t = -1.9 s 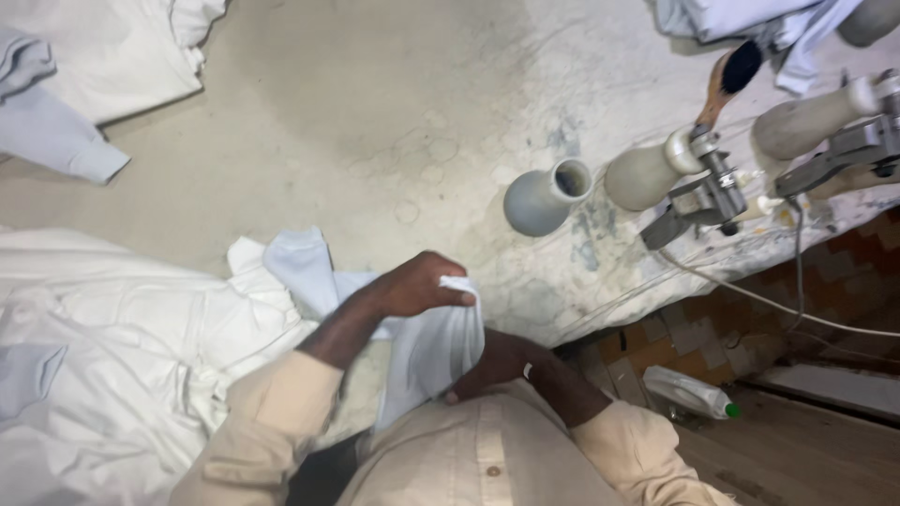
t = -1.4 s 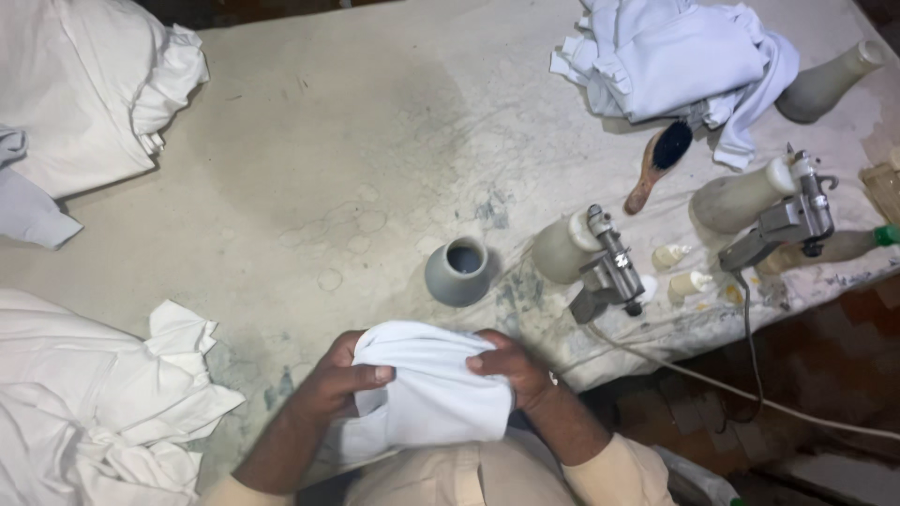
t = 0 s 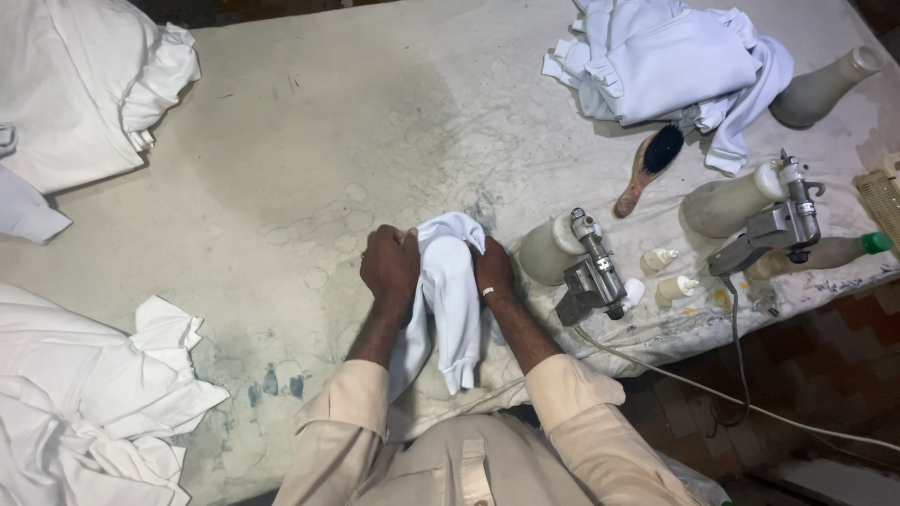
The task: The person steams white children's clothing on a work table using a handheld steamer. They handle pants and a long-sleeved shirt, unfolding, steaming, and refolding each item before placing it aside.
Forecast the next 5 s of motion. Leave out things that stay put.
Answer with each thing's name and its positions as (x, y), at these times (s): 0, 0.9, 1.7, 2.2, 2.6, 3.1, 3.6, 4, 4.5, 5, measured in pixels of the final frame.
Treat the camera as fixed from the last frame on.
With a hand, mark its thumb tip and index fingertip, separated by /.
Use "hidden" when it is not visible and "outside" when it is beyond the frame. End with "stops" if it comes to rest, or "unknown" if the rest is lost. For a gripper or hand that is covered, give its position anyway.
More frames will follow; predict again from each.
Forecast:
metal spray gun with plastic tank: (577, 264) (577, 258) (585, 412) (591, 421) (585, 419) (582, 417) (581, 410) (589, 415) (578, 415) (576, 408)
left hand: (416, 224)/(399, 231) (478, 270)/(436, 233) (476, 273)/(430, 237) (476, 275)/(433, 238) (473, 283)/(426, 240) (477, 289)/(422, 241) (479, 291)/(423, 242) (482, 284)/(426, 232) (475, 272)/(433, 235) (473, 281)/(432, 236)
right hand: (451, 225)/(470, 233) (550, 274)/(561, 265) (573, 457)/(595, 411) (567, 463)/(592, 424) (566, 465)/(591, 433) (561, 466)/(581, 433) (561, 457)/(587, 429) (570, 467)/(588, 444) (559, 463)/(583, 439) (558, 460)/(581, 431)

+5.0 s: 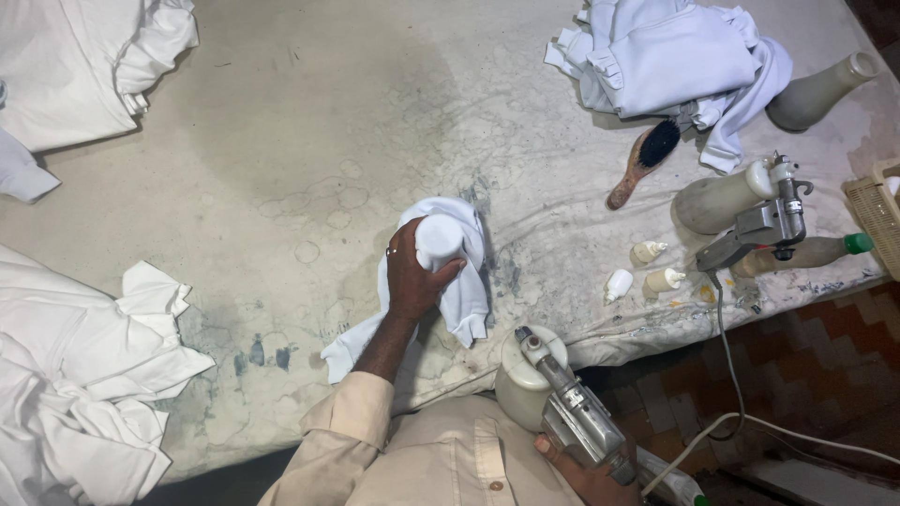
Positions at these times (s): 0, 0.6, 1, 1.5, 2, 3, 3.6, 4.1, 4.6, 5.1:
metal spray gun with plastic tank: (558, 395) (555, 394) (554, 394) (562, 385) (562, 302) (564, 293) (564, 293) (559, 290) (560, 391) (563, 401)
left hand: (463, 266)/(424, 219) (463, 267)/(420, 220) (463, 268)/(415, 220) (466, 272)/(416, 229) (425, 236)/(415, 218) (455, 261)/(442, 200) (475, 257)/(427, 212) (464, 259)/(425, 218) (468, 259)/(423, 220) (465, 261)/(420, 225)
right hand: (538, 445)/(562, 418) (533, 442)/(562, 417) (530, 439)/(555, 418) (539, 427)/(566, 417) (536, 320)/(551, 316) (446, 212)/(435, 206) (476, 308)/(480, 284) (538, 308)/(546, 311) (544, 444)/(568, 419) (538, 447)/(567, 432)

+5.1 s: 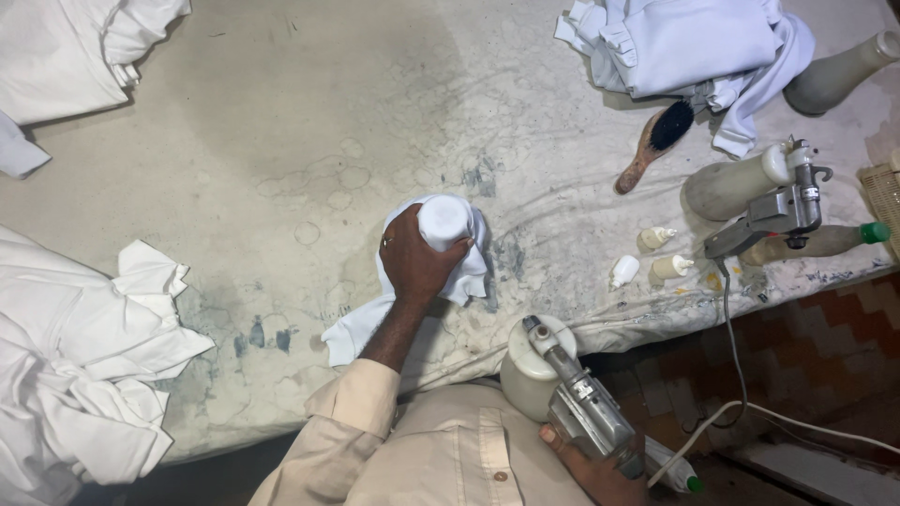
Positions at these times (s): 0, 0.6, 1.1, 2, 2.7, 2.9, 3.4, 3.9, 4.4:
metal spray gun with plastic tank: (565, 387) (559, 385) (556, 380) (551, 375) (552, 380) (552, 382) (550, 380) (550, 377) (556, 383)
left hand: (468, 244)/(422, 206) (467, 250)/(421, 203) (468, 254)/(414, 200) (469, 255)/(420, 207) (462, 258)/(414, 211) (459, 261)/(411, 212) (461, 269)/(413, 215) (460, 268)/(408, 218) (429, 262)/(396, 201)
right hand: (539, 431)/(567, 416) (536, 431)/(564, 408) (528, 422)/(562, 404) (524, 418)/(551, 393) (527, 420)/(554, 397) (527, 425)/(552, 394) (523, 421)/(551, 400) (523, 420)/(551, 396) (531, 427)/(556, 398)

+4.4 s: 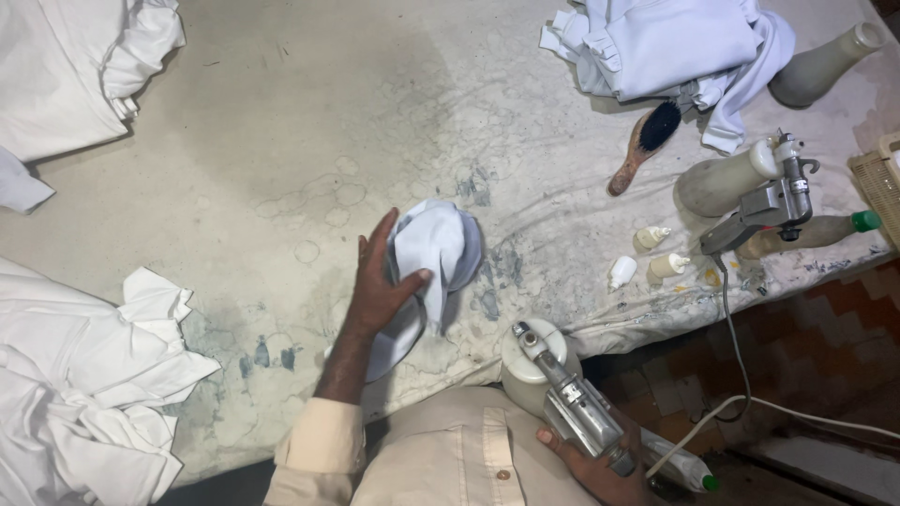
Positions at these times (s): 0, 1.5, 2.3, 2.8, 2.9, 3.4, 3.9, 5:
small pale blue-white pants: (430, 264) (420, 263) (397, 266) (354, 251) (313, 247) (310, 242) (352, 262) (330, 295)
metal spray gun with plastic tank: (560, 387) (567, 277) stops
left hand: (428, 273)/(392, 215) (416, 324)/(405, 314) (296, 258)/(293, 240) (57, 233)/outside outside (407, 406)/(426, 384) (239, 264)/(254, 238) (248, 415)/(218, 428)
right hand: (538, 432)/(561, 402) (543, 295)/(548, 291) (469, 233)/(478, 210) (483, 254)/(482, 243) (458, 245)/(450, 237) (398, 228)/(393, 220) (424, 384)/(443, 359) (441, 386)/(437, 388)

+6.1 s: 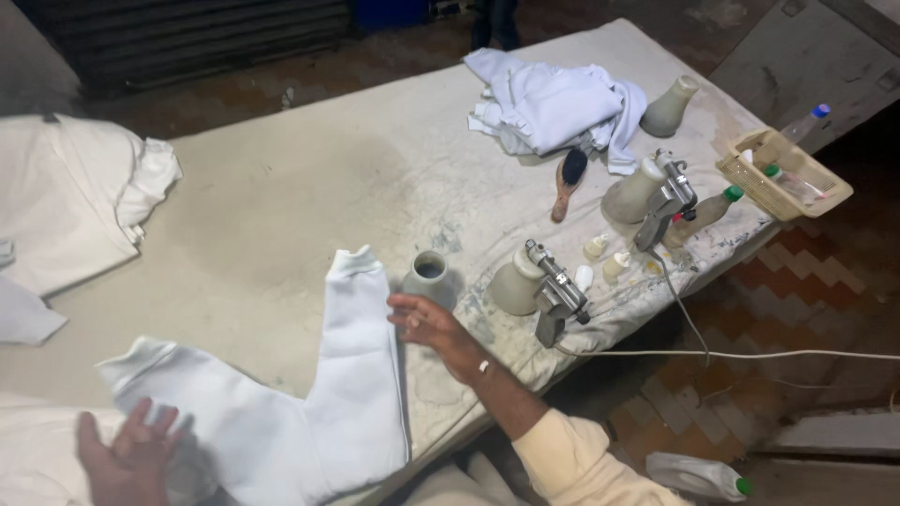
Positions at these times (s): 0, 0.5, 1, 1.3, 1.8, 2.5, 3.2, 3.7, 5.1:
small pale blue-white pants: (309, 415) (300, 393) (302, 387) (307, 387) (302, 382) (306, 404) (312, 405) (306, 415) (328, 401)
left hand: (131, 413)/(72, 401) (311, 445)/(228, 422) (294, 449)/(279, 432) (262, 442)/(243, 440) (322, 424)/(289, 420) outside outside outside/(268, 498) outside
right hand: (412, 322)/(397, 308) (375, 418)/(390, 373) (372, 404)/(376, 386) (362, 398)/(369, 394) (338, 423)/(362, 397) (386, 471)/(380, 452) (418, 473)/(408, 453) (395, 443)/(387, 430) (463, 453)/(453, 426)

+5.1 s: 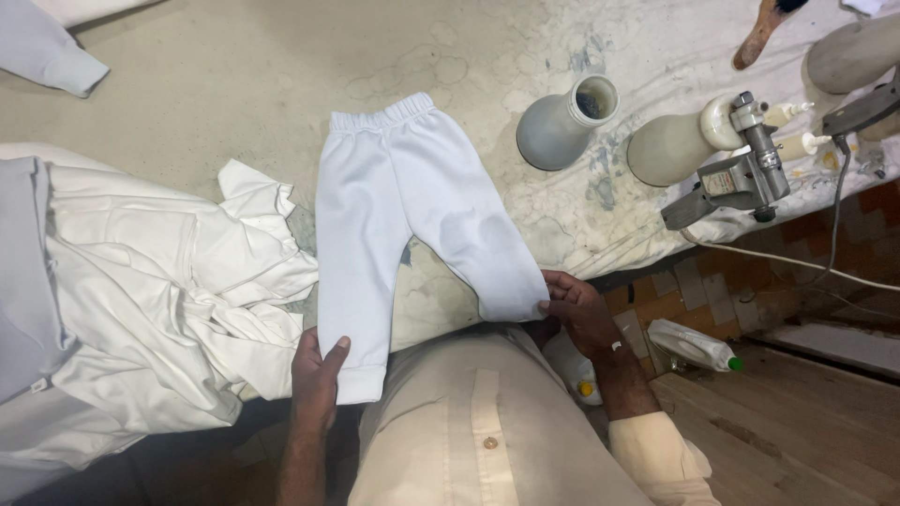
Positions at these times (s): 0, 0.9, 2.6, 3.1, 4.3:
small pale blue-white pants: (408, 225) (402, 223) outside outside hidden
pale blue long-sleeved zip top: (25, 274) (25, 274) (25, 274) (25, 274) outside
left hand: (347, 340)/(340, 327) (354, 354)/(326, 340) unknown
right hand: (542, 306)/(532, 276) (524, 310)/(516, 292) outside (759, 198)/(724, 181) (254, 267)/(233, 277)

